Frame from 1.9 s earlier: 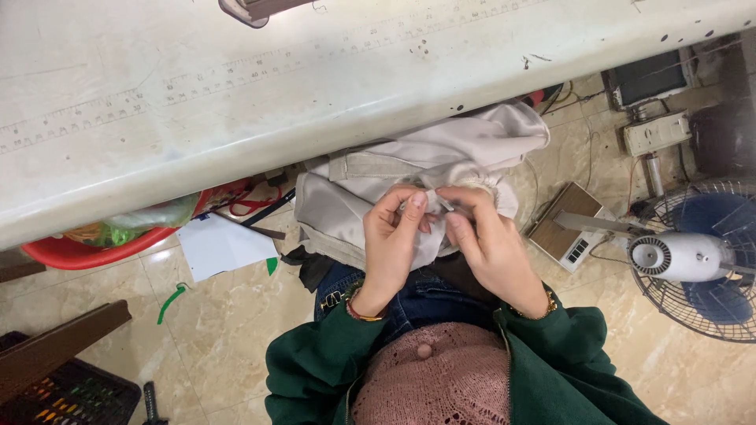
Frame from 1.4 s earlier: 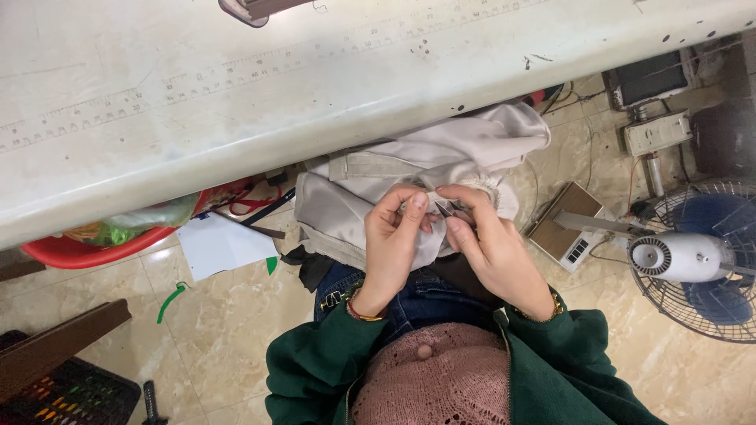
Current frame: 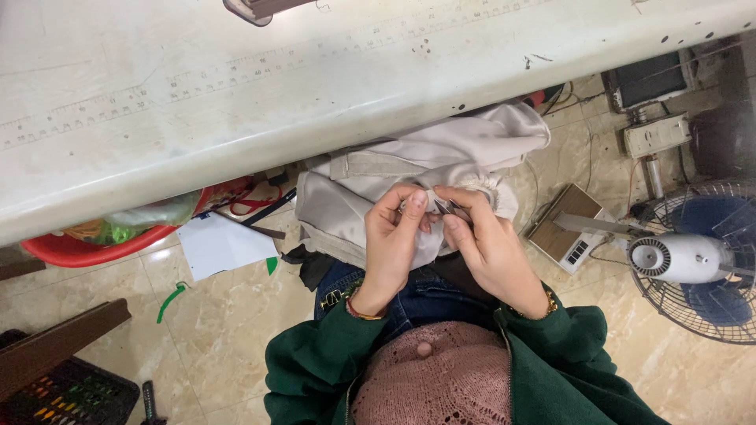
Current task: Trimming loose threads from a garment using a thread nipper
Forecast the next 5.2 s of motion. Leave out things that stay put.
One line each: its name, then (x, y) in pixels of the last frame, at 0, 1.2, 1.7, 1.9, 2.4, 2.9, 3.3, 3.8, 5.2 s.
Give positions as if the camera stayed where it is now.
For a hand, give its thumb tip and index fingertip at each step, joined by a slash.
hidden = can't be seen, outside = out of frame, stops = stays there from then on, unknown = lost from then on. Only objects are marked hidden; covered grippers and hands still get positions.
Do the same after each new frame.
right hand: (449, 214)/(437, 193) (452, 213)/(439, 193) (455, 214)/(438, 195) (452, 215)/(437, 193) (451, 215)/(439, 193) (451, 214)/(436, 189) (457, 215)/(438, 198) (444, 212)/(435, 187) (465, 219)/(451, 187)

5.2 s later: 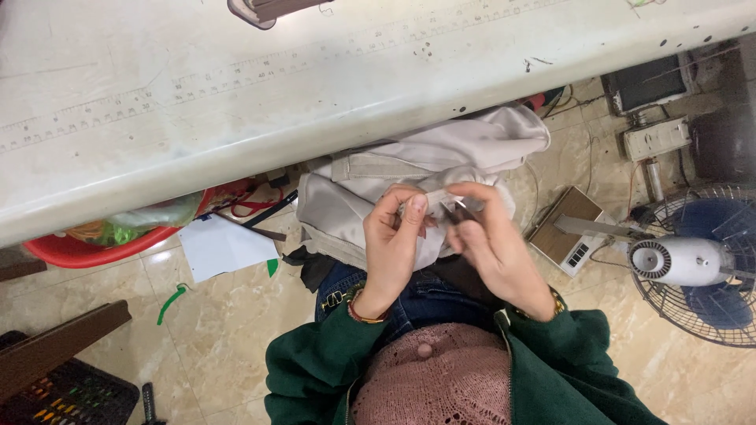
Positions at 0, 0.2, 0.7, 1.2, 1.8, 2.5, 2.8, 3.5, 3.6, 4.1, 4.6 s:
metal thread nipper: (462, 210) (476, 211) (465, 212) (453, 206) (501, 207) (491, 215) (472, 244) (462, 241) (471, 234) (463, 210) (459, 212)
left hand: (423, 195)/(431, 209) (425, 195)/(433, 211) (426, 197)/(435, 211) (425, 197)/(434, 211) (425, 197)/(434, 210) (449, 223)/(450, 228) (446, 208)/(451, 224) (424, 202)/(425, 207) (430, 196)/(436, 202) (436, 201)/(432, 206) (438, 202)/(435, 205)
right hand: (465, 220)/(452, 188) (467, 224)/(464, 196) (452, 216)/(457, 201) (450, 213)/(450, 202) (476, 205)/(497, 153) (468, 191)/(475, 194) (464, 204)/(463, 213) (440, 209)/(435, 217) (444, 210)/(434, 207) (461, 219)/(444, 189) (455, 220)/(443, 189)

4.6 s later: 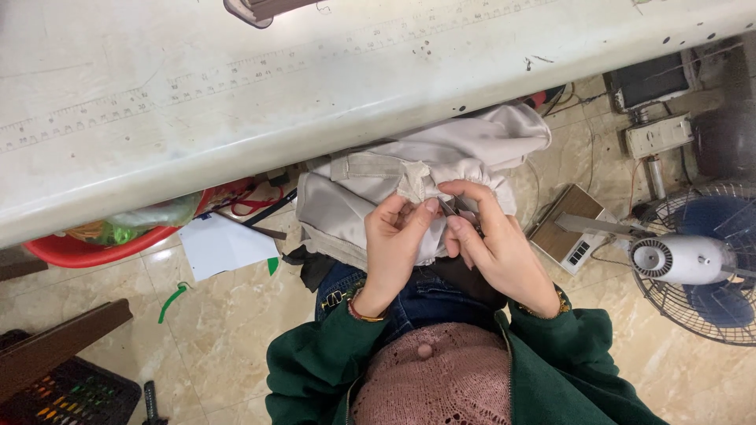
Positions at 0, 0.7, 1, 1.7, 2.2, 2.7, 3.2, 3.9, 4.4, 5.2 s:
metal thread nipper: (457, 213) (457, 213) (456, 213) (458, 212) (457, 212) (463, 207) (461, 210) (502, 200) (488, 209) (476, 205)
right hand: (453, 221)/(441, 190) (454, 219)/(442, 191) (453, 219)/(442, 191) (456, 216)/(444, 191) (454, 219)/(443, 191) (458, 213)/(447, 192) (458, 216)/(444, 197) (489, 201)/(477, 185) (451, 200)/(458, 197) (464, 214)/(480, 186)

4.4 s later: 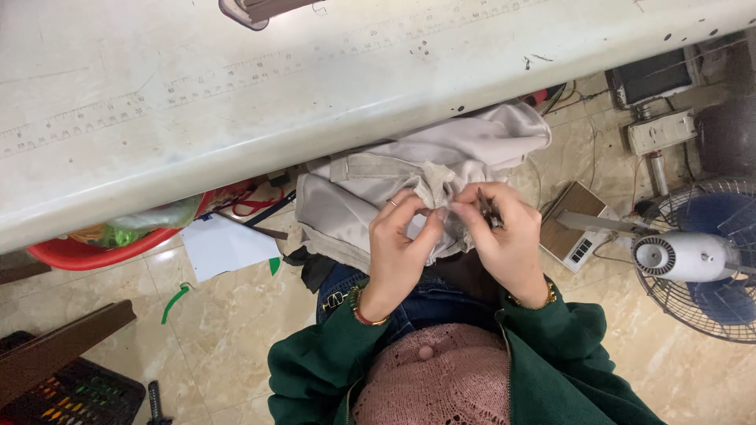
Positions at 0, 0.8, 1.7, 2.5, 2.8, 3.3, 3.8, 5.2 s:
metal thread nipper: (488, 210) (475, 206) (470, 211) (471, 211) (458, 210) (456, 214) (482, 210) (512, 231)
left hand: (442, 209)/(436, 221) (426, 203)/(426, 199) (426, 211)/(423, 201) (429, 194)/(432, 193) (418, 192)/(430, 193) (420, 194)/(432, 199) (418, 195)/(432, 203) (443, 209)/(444, 223)
right hand: (450, 201)/(458, 198) (463, 215)/(479, 188) (439, 213)/(459, 165) (480, 214)/(470, 205) (451, 221)/(447, 195) (449, 221)/(447, 195) (470, 213)/(465, 195) (478, 216)/(481, 222)

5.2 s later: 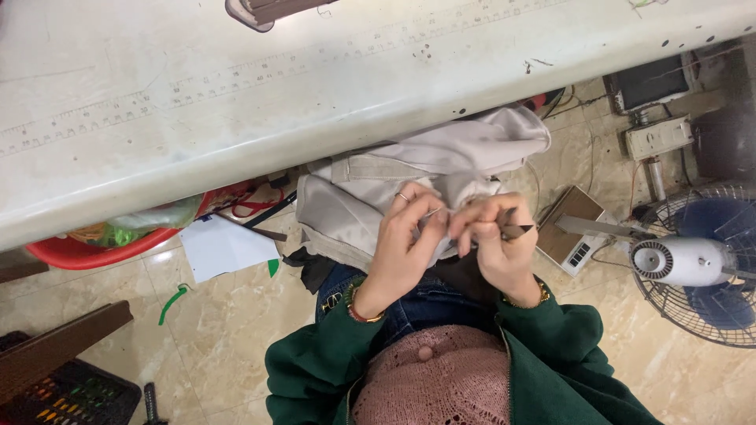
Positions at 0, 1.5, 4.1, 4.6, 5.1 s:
light grey satin garment: (421, 178) (418, 183) (421, 201) (422, 192) (415, 181)
metal thread nipper: (513, 231) (454, 219) hidden hidden hidden
left hand: (444, 209)/(445, 223) (419, 203)/(417, 221) (442, 221)/(435, 218) (444, 217)/(439, 212) (439, 204)/(437, 190)
right hand: (479, 217)/(482, 223) (432, 230)/(447, 210) unknown

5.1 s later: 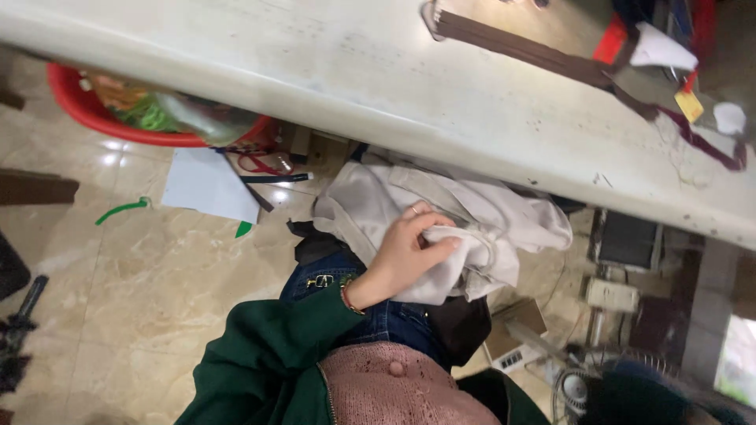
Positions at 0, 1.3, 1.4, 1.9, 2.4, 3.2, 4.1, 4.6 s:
metal thread nipper: hidden (506, 237) (503, 244) (471, 237) (469, 237) (471, 236) (501, 246) (479, 237)
left hand: (456, 247)/(454, 233) (447, 221)/(444, 219) (444, 220)/(439, 214) (448, 227)/(441, 221) (451, 226)/(445, 224) (446, 234)/(440, 233) (454, 230)/(452, 225) (443, 230)/(440, 226)

